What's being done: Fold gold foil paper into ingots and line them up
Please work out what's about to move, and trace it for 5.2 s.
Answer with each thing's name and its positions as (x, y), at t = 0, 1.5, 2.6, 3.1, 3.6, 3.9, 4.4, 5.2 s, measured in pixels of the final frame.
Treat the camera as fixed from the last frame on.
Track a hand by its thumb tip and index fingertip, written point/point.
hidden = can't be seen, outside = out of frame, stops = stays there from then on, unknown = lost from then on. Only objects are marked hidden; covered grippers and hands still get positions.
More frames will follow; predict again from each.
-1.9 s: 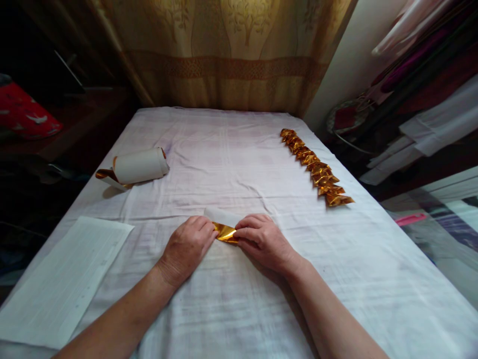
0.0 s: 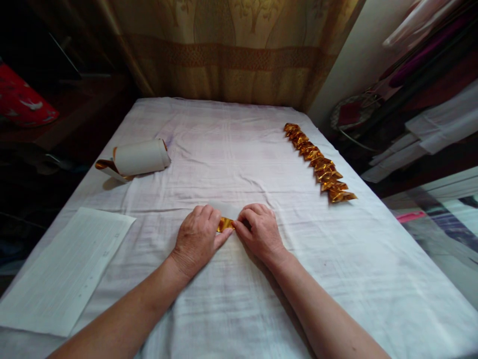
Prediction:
left hand: (229, 228)/(218, 226) (229, 227)/(218, 224) (219, 223)/(216, 223) (219, 226)/(221, 223) (218, 223)/(219, 223) (217, 219)/(213, 220) stops
right hand: (236, 220)/(239, 225) (247, 219)/(239, 220) (233, 226)/(231, 223) (232, 229)/(231, 224) (236, 221)/(233, 222) (237, 216)/(239, 220) (239, 214)/(237, 217) (241, 216)/(234, 211)

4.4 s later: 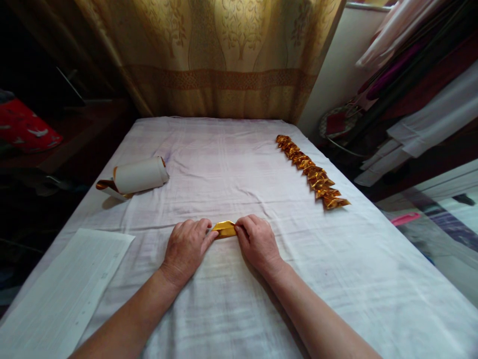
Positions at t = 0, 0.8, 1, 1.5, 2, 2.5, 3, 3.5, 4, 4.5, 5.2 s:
gold foil paper ingot: (225, 229) (227, 230) (221, 231) (225, 231) (232, 229) (228, 231) (227, 233) (228, 234) (232, 238) (225, 230) (225, 233)
left hand: (214, 232)/(209, 232) (213, 233)/(211, 232) (213, 232)/(209, 236) (211, 231)/(209, 235) (235, 256)/(233, 228) (218, 265)/(221, 235) (213, 264)/(217, 237) (216, 239)/(217, 230) (221, 245)/(229, 235) (222, 249)/(229, 246) (221, 248)/(221, 244)
right hand: (238, 226)/(236, 230) (240, 228)/(233, 224) (222, 247)/(218, 224) (235, 247)/(232, 224) (232, 249)/(232, 223) (232, 249)/(232, 224) (238, 249)/(239, 224) (244, 241)/(240, 236) (242, 239)/(240, 244) (242, 239)/(231, 231) (232, 253)/(229, 252)

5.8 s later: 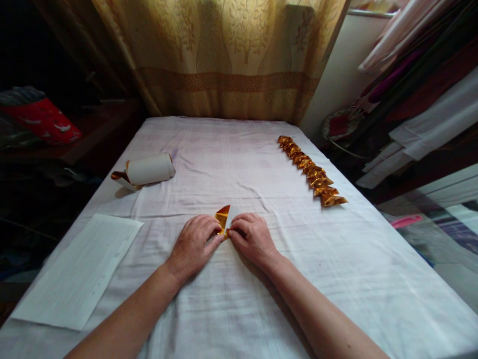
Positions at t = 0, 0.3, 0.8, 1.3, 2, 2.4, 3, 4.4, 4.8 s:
gold foil paper ingot: (226, 222) (225, 222) (225, 223) (230, 222) (228, 221) (225, 224) (224, 225) (225, 224) (217, 227)
left hand: (224, 236)/(222, 234) (225, 235)/(221, 234) (224, 236)/(221, 234) (221, 237)/(221, 234) (212, 230)/(218, 233) (221, 237)/(221, 233) (226, 238)/(220, 233) (224, 234)/(219, 234) (202, 236)/(206, 230)
right hand: (230, 231)/(230, 233) (230, 231)/(230, 233) (230, 231)/(231, 231) (249, 218)/(241, 211) (246, 226)/(237, 220) (238, 229)/(233, 231) (234, 230)/(233, 232) (234, 228)/(230, 228) (233, 232)/(230, 230)

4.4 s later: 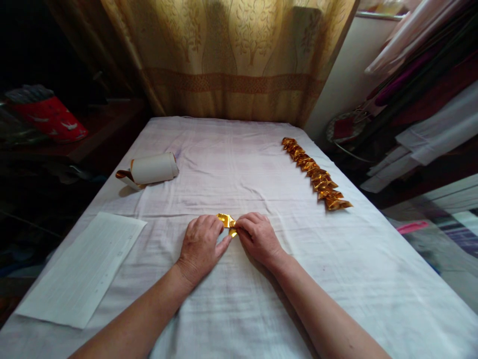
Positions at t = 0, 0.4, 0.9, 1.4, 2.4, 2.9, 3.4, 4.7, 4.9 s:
gold foil paper ingot: (228, 225) (220, 229) (219, 227) (219, 226) (218, 220) (219, 220) (213, 220) (220, 219) (220, 220)
left hand: (227, 236)/(222, 235) (205, 237)/(209, 231) (206, 231)/(210, 231) (212, 235)/(214, 229) (208, 225)/(209, 225) (208, 217)/(207, 219) (208, 215)/(205, 218) (207, 233)/(213, 217) (211, 224)/(212, 220)
right hand: (237, 229)/(233, 229) (235, 234)/(233, 232) (232, 236)/(227, 234) (229, 240)/(225, 231) (230, 228)/(226, 228) (232, 218)/(228, 216) (217, 232)/(213, 215) (229, 240)/(228, 218) (230, 236)/(227, 218)

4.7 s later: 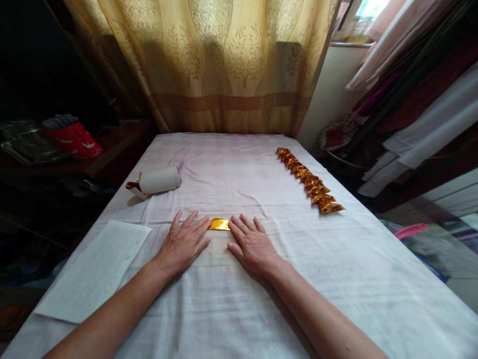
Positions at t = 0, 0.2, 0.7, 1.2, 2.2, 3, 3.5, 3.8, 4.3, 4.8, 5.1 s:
gold foil paper ingot: (220, 224) (219, 225) (231, 223) (229, 225) (230, 223) (230, 226) (228, 226) (229, 226) (227, 227) (227, 226) (232, 227)
left hand: (208, 238)/(213, 223) (211, 229)/(212, 226) (222, 228)/(222, 227) (218, 229)/(220, 223) (215, 226)/(218, 224) (216, 225)/(219, 223) (214, 225)/(217, 223) (215, 224)/(217, 225) (213, 226)/(215, 226) (213, 226)/(217, 223) (220, 227)/(220, 222)
right hand: (228, 244)/(227, 224) (229, 240)/(226, 224) (240, 225)/(236, 221) (242, 224)/(237, 222) (243, 223)/(240, 221) (245, 223)/(245, 231) (241, 224)/(242, 231) (241, 224)/(242, 232) (240, 226)/(240, 233) (241, 226)/(240, 231) (247, 224)/(245, 226)

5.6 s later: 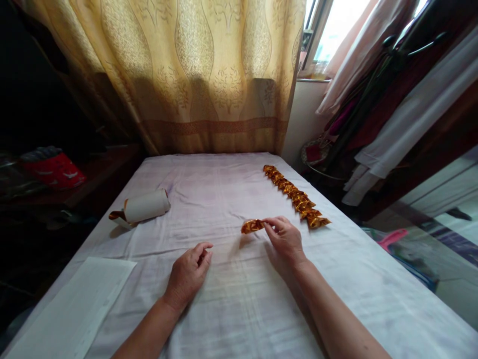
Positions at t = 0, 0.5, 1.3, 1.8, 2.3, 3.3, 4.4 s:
gold foil paper ingot: (252, 226) (328, 230) (327, 233) stops
white-backed gold foil sheet: hidden hidden hidden hidden hidden (143, 206) (214, 255)
left hand: (208, 254)/(211, 248) (209, 253)/(212, 254) (209, 254)/(212, 254) (207, 255)/(211, 254) (157, 212)/(153, 201) (138, 204)/(144, 197) (218, 288)/(212, 252)
right hand: (266, 223)/(262, 223) (344, 231)/(340, 227) (344, 231)/(341, 224) (271, 223)/(262, 219) (237, 224)/(230, 221) (240, 223)/(233, 222) (236, 252)/(230, 243)

